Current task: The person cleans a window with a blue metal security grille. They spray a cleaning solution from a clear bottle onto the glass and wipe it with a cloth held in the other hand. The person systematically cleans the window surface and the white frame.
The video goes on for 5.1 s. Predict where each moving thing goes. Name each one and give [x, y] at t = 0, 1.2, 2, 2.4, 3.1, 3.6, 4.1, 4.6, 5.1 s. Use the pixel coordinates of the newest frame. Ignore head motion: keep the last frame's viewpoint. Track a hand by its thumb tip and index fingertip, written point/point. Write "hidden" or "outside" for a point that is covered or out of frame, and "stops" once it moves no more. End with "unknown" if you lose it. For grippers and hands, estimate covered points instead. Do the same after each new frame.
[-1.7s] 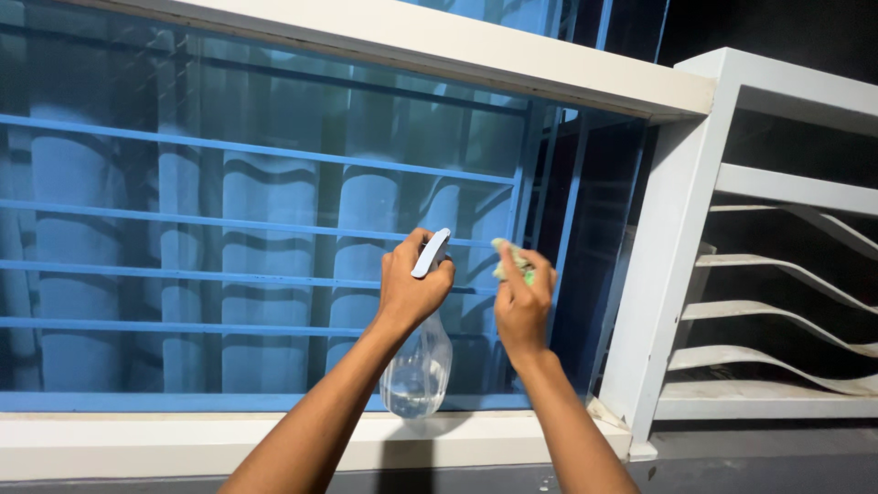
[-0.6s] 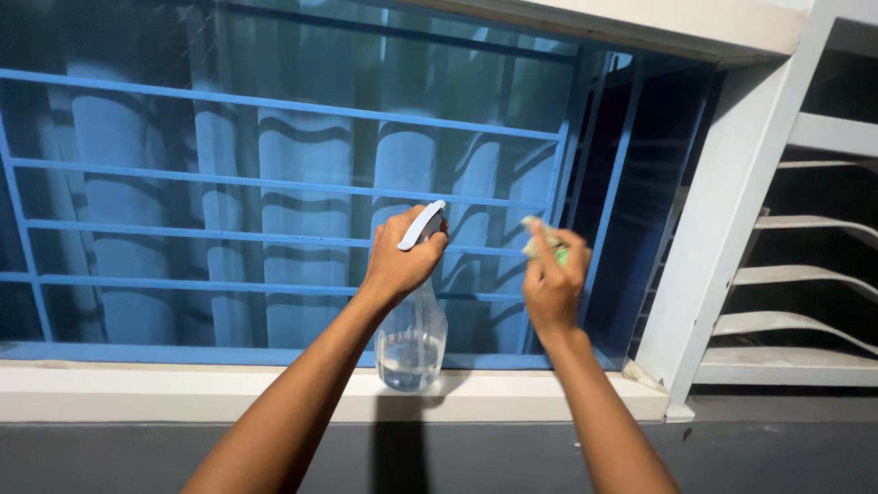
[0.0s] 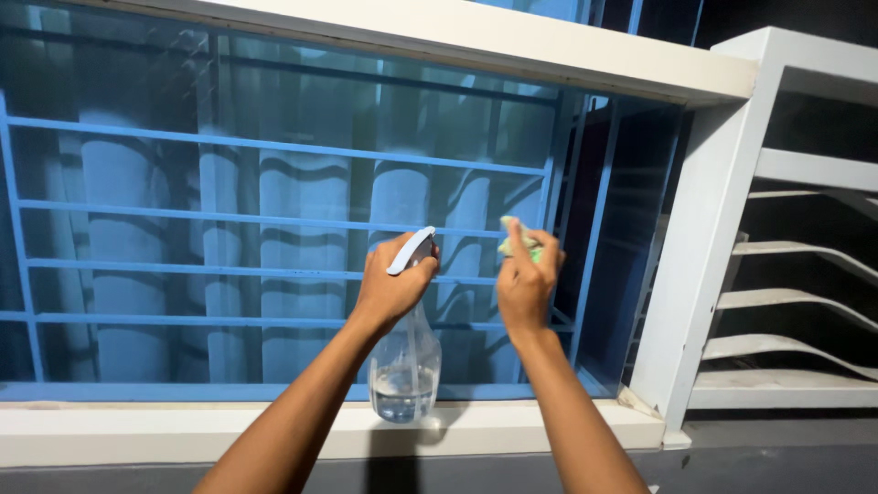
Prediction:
clear spray bottle: [406, 342] [387, 340] [374, 339] [370, 335] [350, 345] [339, 349] [323, 351] [315, 357] [310, 361]
light green cloth: [520, 243] [504, 251] [480, 260] [463, 268] [458, 274] [453, 258] [434, 254] [415, 246] [385, 246]
left hand: [430, 261]/[433, 259] [409, 258]/[414, 253] [394, 253]/[398, 251] [389, 249]/[394, 247] [365, 261]/[371, 256] [361, 266]/[364, 262] [341, 264]/[348, 259] [337, 271]/[341, 266] [331, 272]/[338, 269]
right hand: [515, 258]/[508, 223] [501, 267]/[489, 233] [477, 274]/[463, 245] [462, 280]/[450, 252] [459, 287]/[441, 258] [449, 271]/[437, 240] [429, 271]/[416, 242] [416, 264]/[400, 232] [394, 260]/[375, 235]

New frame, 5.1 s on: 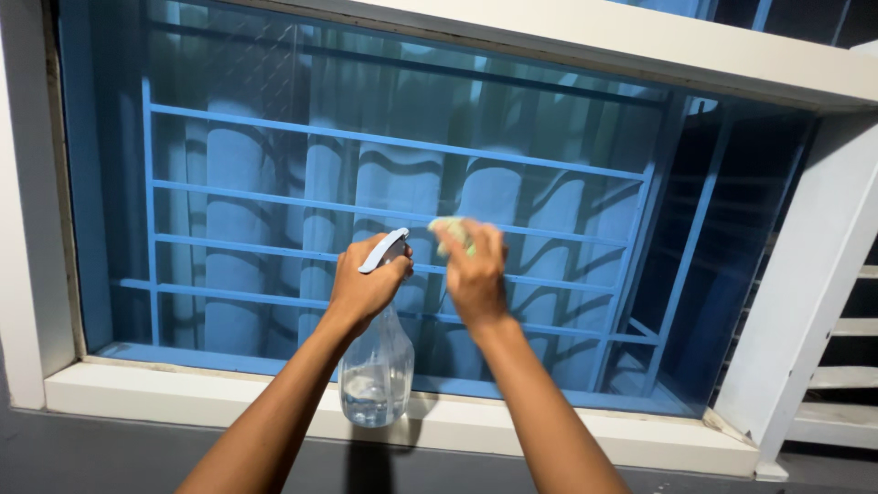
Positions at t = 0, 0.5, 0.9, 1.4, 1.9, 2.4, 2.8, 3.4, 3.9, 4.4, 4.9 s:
clear spray bottle: [379, 344] [363, 320] [359, 352] [385, 347] [403, 358] [416, 357] [422, 356] [431, 357] [446, 358] [469, 365] [480, 362]
light green cloth: [454, 237] [453, 178] [423, 295] [463, 264] [470, 301] [491, 317] [491, 310] [511, 316] [554, 299] [574, 296] [579, 270]
left hand: [403, 259]/[409, 257] [383, 234]/[391, 230] [383, 271]/[383, 265] [401, 269]/[401, 261] [424, 282]/[428, 271] [436, 281]/[438, 278] [440, 282]/[442, 280] [449, 285]/[450, 284] [462, 287]/[464, 282] [486, 292]/[486, 285] [497, 292]/[498, 287]
right hand: [462, 251]/[446, 226] [456, 199]/[437, 164] [429, 315]/[405, 300] [458, 289]/[451, 259] [466, 314]/[457, 291] [489, 325]/[479, 302] [487, 326]/[479, 300] [504, 327]/[499, 300] [542, 308]/[539, 287] [560, 302]/[562, 285] [562, 284]/[566, 259]

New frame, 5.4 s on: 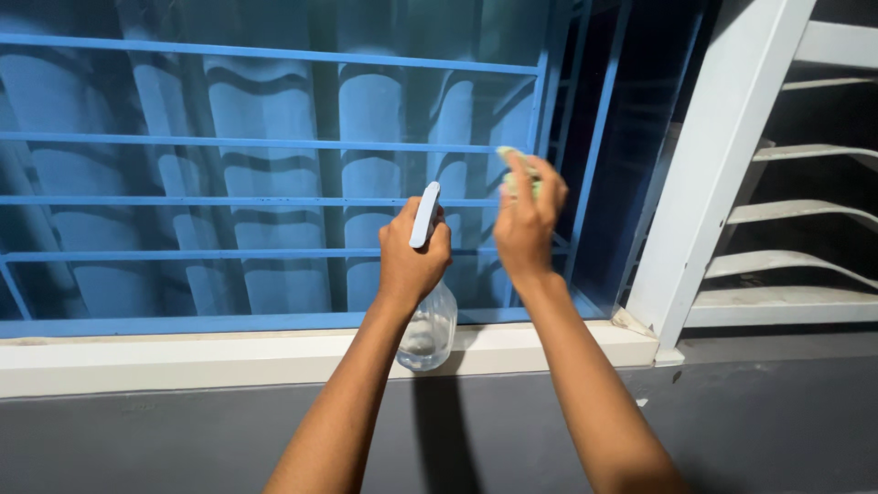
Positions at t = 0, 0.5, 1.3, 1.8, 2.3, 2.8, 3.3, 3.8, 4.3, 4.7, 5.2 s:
clear spray bottle: [428, 295] [439, 295] [455, 290] [466, 287] [476, 285] [477, 285] [481, 288] [483, 290] [490, 290] stops
light green cloth: [519, 173] [547, 191] [520, 224] [522, 211] [528, 213] [547, 205] [563, 200] [588, 197] [585, 187] [598, 191] [589, 226]
left hand: [440, 222]/[441, 217] [452, 220]/[453, 213] [468, 216]/[468, 210] [482, 216]/[481, 206] [494, 210]/[492, 200] [494, 209]/[494, 201] [499, 211]/[498, 199] [501, 214]/[501, 203] [507, 213]/[506, 208] [511, 215]/[511, 208] [517, 214]/[516, 205]
right hand: [507, 191]/[507, 161] [530, 206]/[535, 176] [513, 234]/[510, 202] [512, 231]/[506, 193] [521, 220]/[523, 195] [537, 217]/[539, 185] [560, 218]/[554, 180] [574, 206]/[585, 173] [568, 201]/[579, 165] [587, 199]/[607, 165] [584, 243]/[581, 206]

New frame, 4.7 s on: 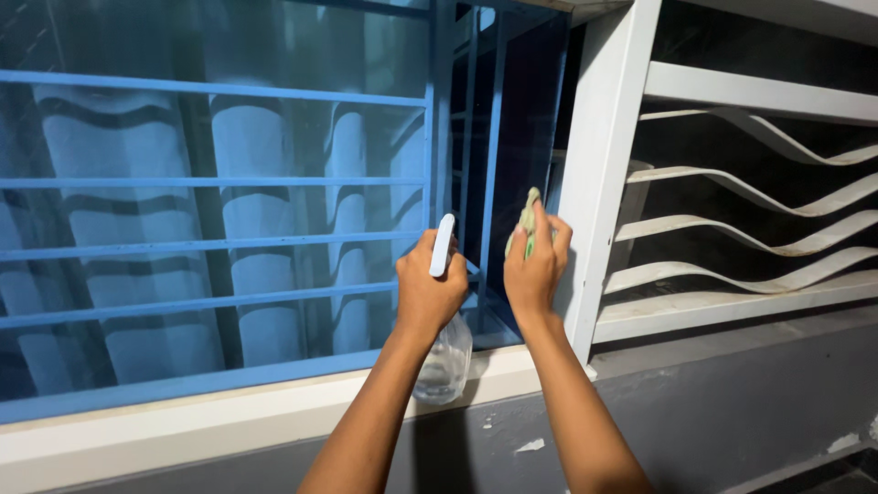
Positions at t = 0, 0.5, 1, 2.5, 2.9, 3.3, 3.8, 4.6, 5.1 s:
clear spray bottle: [442, 328] [445, 329] [445, 331] [420, 443] [419, 448] [419, 449] [418, 448] [422, 444] [416, 427]
light green cloth: [528, 224] [524, 257] [533, 272] [533, 295] [528, 289] [530, 304] [503, 296] [483, 312] [483, 309]
left hand: [453, 252]/[453, 245] [459, 250]/[457, 242] [458, 254]/[458, 247] [435, 351]/[414, 357] [433, 354]/[412, 361] [436, 355]/[414, 359] [433, 352]/[412, 360] [439, 350]/[418, 358] [428, 341]/[412, 344]
right hand: [520, 231]/[534, 201] [521, 272]/[515, 239] [523, 284]/[527, 252] [533, 312]/[537, 288] [519, 299]/[533, 276] [526, 321]/[531, 290] [500, 318]/[504, 283] [495, 329]/[482, 300] [494, 323]/[480, 296]

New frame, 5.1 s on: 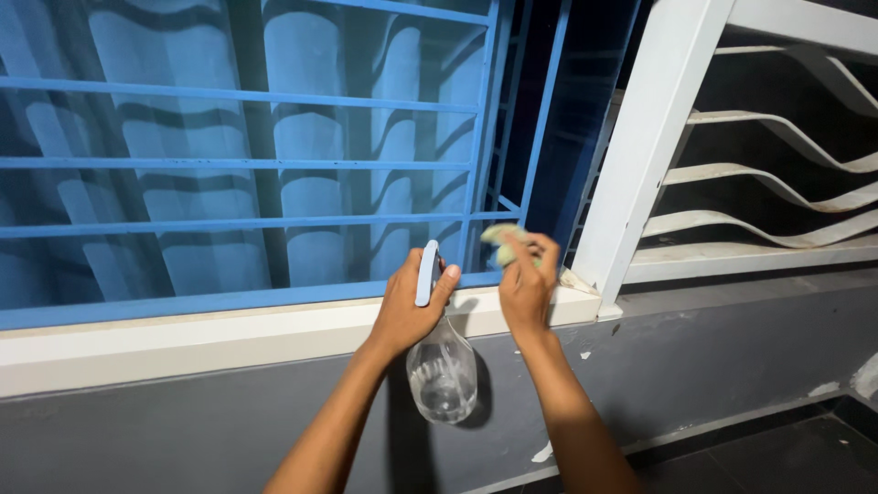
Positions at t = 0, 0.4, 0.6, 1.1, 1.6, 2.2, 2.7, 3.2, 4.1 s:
clear spray bottle: [440, 346] [397, 350] [399, 358] [401, 362] [402, 362] [404, 366] [402, 362] [404, 354] [405, 351]
light green cloth: [508, 243] [495, 253] [495, 260] [495, 249] [492, 258] [537, 222] [533, 237] [512, 233] [493, 242]
left hand: [455, 268]/[438, 271] [420, 265]/[412, 261] [413, 269]/[406, 275] [415, 271]/[408, 282] [415, 270]/[409, 283] [418, 274]/[413, 281] [410, 273]/[408, 281] [404, 263]/[404, 275] [409, 262]/[404, 276]
right hand: [517, 258]/[506, 230] [502, 286]/[482, 248] [509, 283]/[490, 250] [491, 272]/[492, 236] [488, 271]/[495, 235] [528, 229]/[548, 196] [526, 240]/[540, 210] [502, 247]/[511, 211] [487, 257]/[486, 222]

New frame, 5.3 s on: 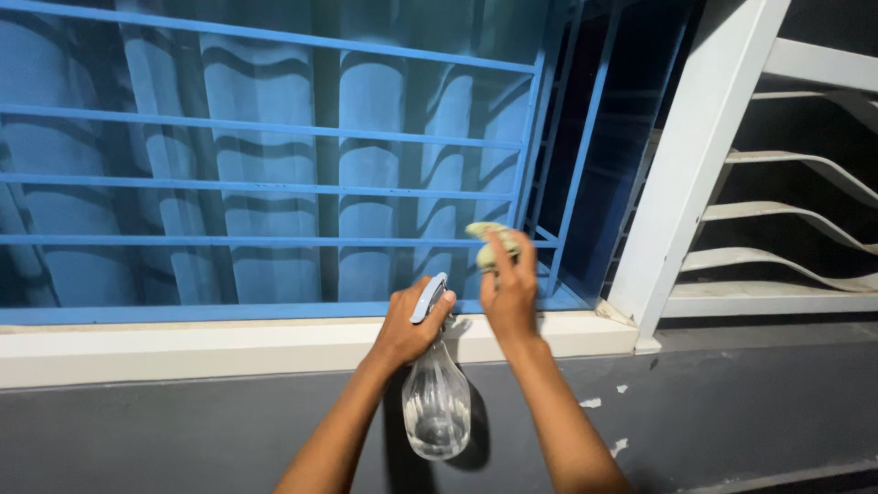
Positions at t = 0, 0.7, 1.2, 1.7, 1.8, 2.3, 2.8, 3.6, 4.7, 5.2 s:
clear spray bottle: [435, 379] [398, 381] [400, 382] [406, 378] [406, 379] [406, 375] [406, 371] [375, 375] [362, 384] [361, 381]
light green cloth: [497, 246] [489, 278] [485, 288] [486, 279] [501, 261] [495, 254] [485, 266] [454, 267] [460, 284] [446, 286]
left hand: [451, 293]/[445, 293] [407, 290]/[403, 305] [418, 293]/[417, 295] [415, 287]/[411, 303] [415, 288]/[413, 300] [414, 285]/[412, 296] [412, 279]/[409, 297] [378, 284]/[383, 294] [371, 291]/[373, 306] [366, 290]/[368, 303]
right hand: [491, 268]/[490, 233] [485, 293]/[483, 261] [485, 306]/[474, 273] [483, 296]/[479, 263] [492, 273]/[495, 242] [489, 271]/[487, 236] [487, 285]/[475, 254] [459, 290]/[446, 258] [456, 297]/[450, 269] [449, 303]/[430, 278]

